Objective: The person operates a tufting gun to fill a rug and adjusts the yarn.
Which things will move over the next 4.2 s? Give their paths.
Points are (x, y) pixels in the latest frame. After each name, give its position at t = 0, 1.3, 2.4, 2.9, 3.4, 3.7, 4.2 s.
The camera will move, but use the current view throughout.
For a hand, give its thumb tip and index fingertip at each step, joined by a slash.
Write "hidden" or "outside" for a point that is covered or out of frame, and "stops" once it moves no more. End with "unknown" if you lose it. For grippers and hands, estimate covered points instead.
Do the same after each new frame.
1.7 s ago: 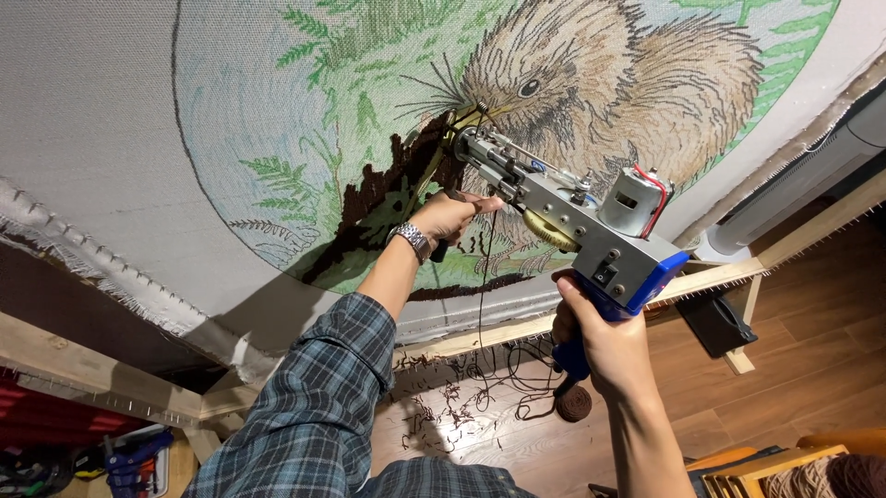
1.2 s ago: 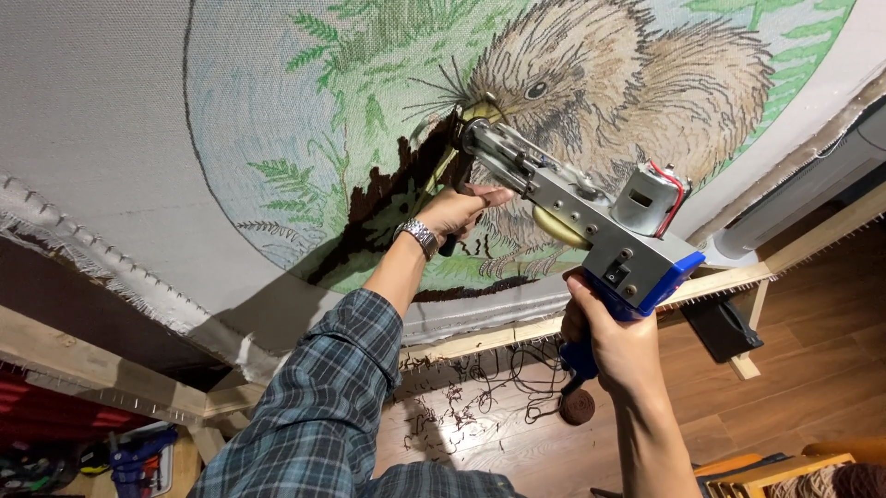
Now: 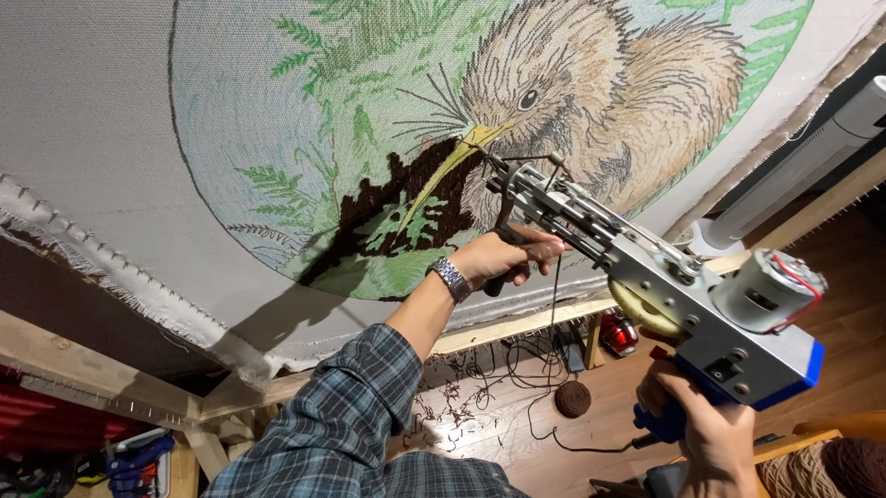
silver and blue tufting gun: (662, 284) (692, 280) (650, 284) (647, 290) (640, 279) (619, 259) (610, 251)
left hand: (554, 254)/(566, 249) (460, 135)/(454, 121) (545, 281)/(553, 260) (542, 283)/(543, 281) (541, 271)/(542, 264) (532, 246)/(530, 247) (526, 242)/(519, 248)
right hand: (661, 369)/(679, 374) (688, 362)/(676, 347) (654, 373)/(658, 376) (652, 373)/(671, 379) (643, 367)/(639, 354) (620, 348)/(627, 353) (613, 336)/(623, 347)

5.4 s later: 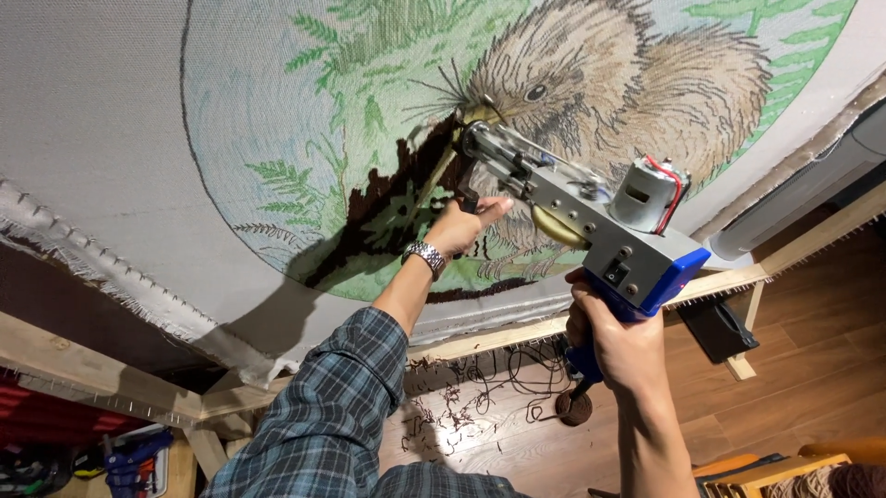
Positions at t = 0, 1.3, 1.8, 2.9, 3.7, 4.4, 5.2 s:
silver and blue tufting gun: (587, 224) (704, 277) (706, 285) (680, 279) (630, 257) (592, 233) (584, 216)
left hand: (496, 214)/(494, 214) (541, 244)/(555, 229) (490, 171)/(494, 181) (558, 276)/(558, 280) (538, 248)/(533, 245) (512, 220)/(507, 218) (514, 207)/(505, 193)
right hand: (578, 297)/(571, 290) (701, 369)/(693, 353) (703, 372)/(682, 343) (687, 375)/(679, 359) (637, 350)/(640, 354) (587, 309)/(593, 317) (579, 285)/(573, 281)

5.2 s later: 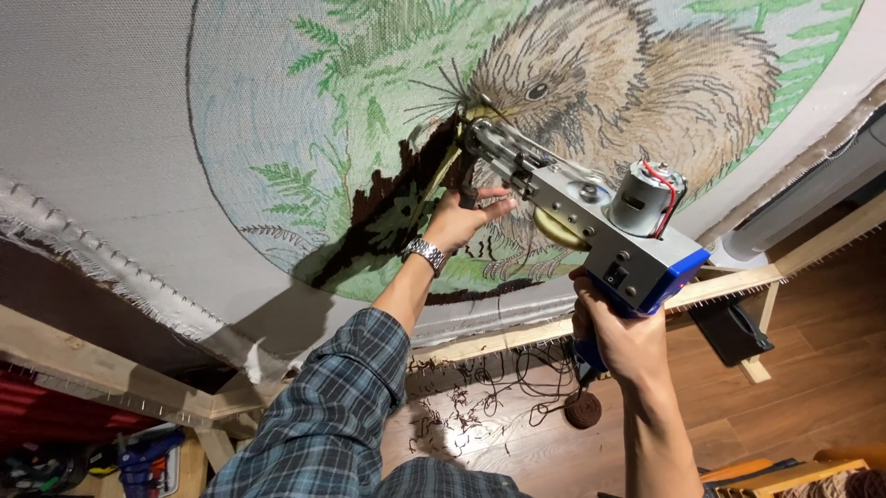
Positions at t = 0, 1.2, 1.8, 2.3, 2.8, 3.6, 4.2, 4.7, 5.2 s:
silver and blue tufting gun: (588, 221) (702, 285) (654, 265) (635, 254) (591, 228) (614, 244) (695, 288) (658, 275) (636, 256)
left hand: (516, 211)/(508, 197) (576, 251)/(576, 246) (546, 261)/(550, 258) (541, 247)/(534, 243) (515, 211)/(512, 204) (532, 221)/(517, 202) (570, 272)/(558, 271) (556, 262)/(558, 254) (538, 250)/(540, 238)
right hand: (582, 293)/(576, 289) (694, 381)/(702, 377) (653, 359)/(668, 363) (629, 341)/(644, 356) (583, 306)/(579, 302) (607, 321)/(612, 327) (692, 381)/(705, 387) (661, 363)/(677, 374) (634, 341)/(649, 356)

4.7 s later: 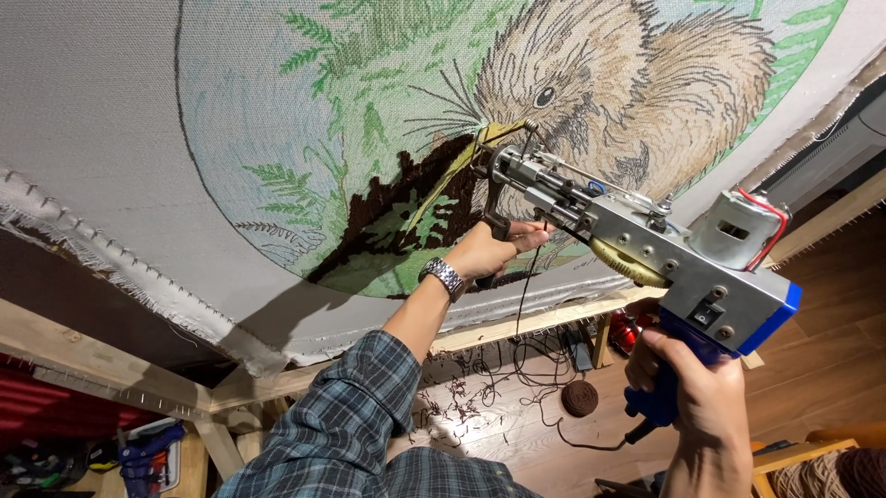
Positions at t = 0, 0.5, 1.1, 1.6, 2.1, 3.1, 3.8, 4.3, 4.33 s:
silver and blue tufting gun: (644, 246) (622, 229) (580, 212) (590, 202) (641, 245) (672, 272) (646, 252) (601, 224) (596, 222)
left hand: (546, 237)/(548, 231) (528, 227)/(531, 216) (508, 200)/(503, 191) (509, 194)/(508, 183) (545, 225)/(547, 221) (553, 260)/(561, 258) (545, 264)/(536, 269) (527, 219)/(518, 201) (527, 217)/(518, 199)
right hand: (645, 331)/(661, 340) (620, 310)/(634, 323) (573, 288)/(566, 281) (587, 284)/(583, 285) (639, 334)/(647, 338) (671, 366)/(680, 363) (647, 338)/(657, 342) (592, 307)/(588, 306) (590, 306)/(586, 305)

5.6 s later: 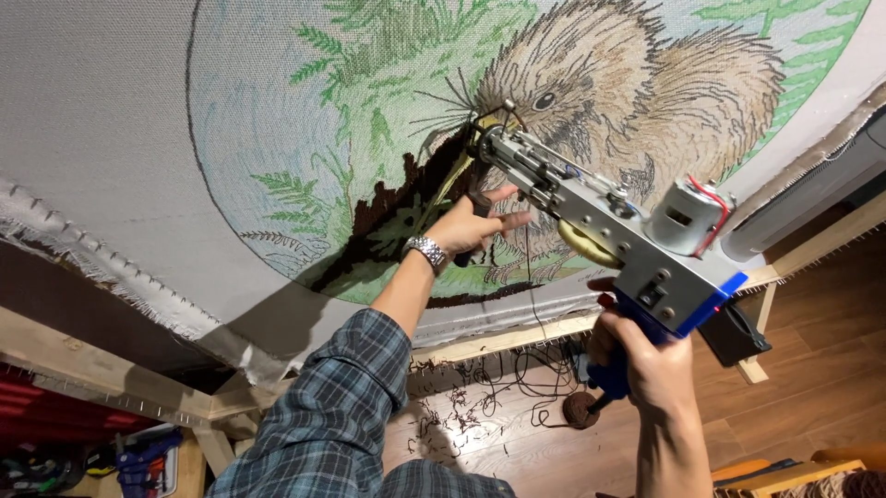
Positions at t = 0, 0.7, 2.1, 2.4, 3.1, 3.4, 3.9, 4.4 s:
silver and blue tufting gun: (609, 232) (637, 294) (389, 291) (385, 295) (390, 298) (393, 302) (393, 312) (384, 322)
left hand: (511, 222)/(517, 191) (524, 269)/(531, 266) (312, 317)/(323, 353) (311, 320)/(320, 357) (311, 325)/(321, 353) (313, 328)/(324, 358) (317, 339)/(322, 351) (313, 342)/(311, 356)
right hand: (605, 316)/(604, 312) (666, 381)/(656, 336) (471, 154)/(475, 148) (475, 164)/(478, 161) (479, 183)/(483, 177) (477, 173)/(475, 153) (471, 182)/(480, 134) (458, 189)/(471, 172)

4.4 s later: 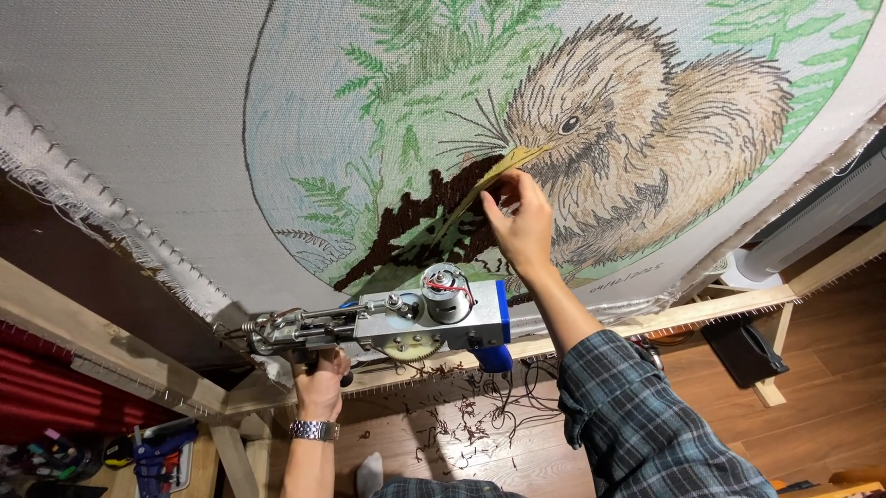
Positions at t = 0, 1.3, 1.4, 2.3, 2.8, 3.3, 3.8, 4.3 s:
silver and blue tufting gun: (404, 326) (394, 359) (401, 367) (627, 336) (669, 341) (694, 348) (663, 326) (626, 292)
left hand: (335, 343)/(332, 357) (324, 367)/(333, 397) (336, 369)/(338, 379) (531, 319)/(521, 319) (553, 323)/(542, 324) (569, 327)/(572, 323) (566, 297)/(564, 294) (543, 271)/(540, 274)
right hand: (484, 198)/(496, 182) (496, 368)/(465, 351) (506, 412)/(472, 372) (635, 392)/(646, 391) (670, 390)/(676, 393) (695, 403)/(704, 405) (662, 406)/(667, 397) (628, 381)/(677, 366)

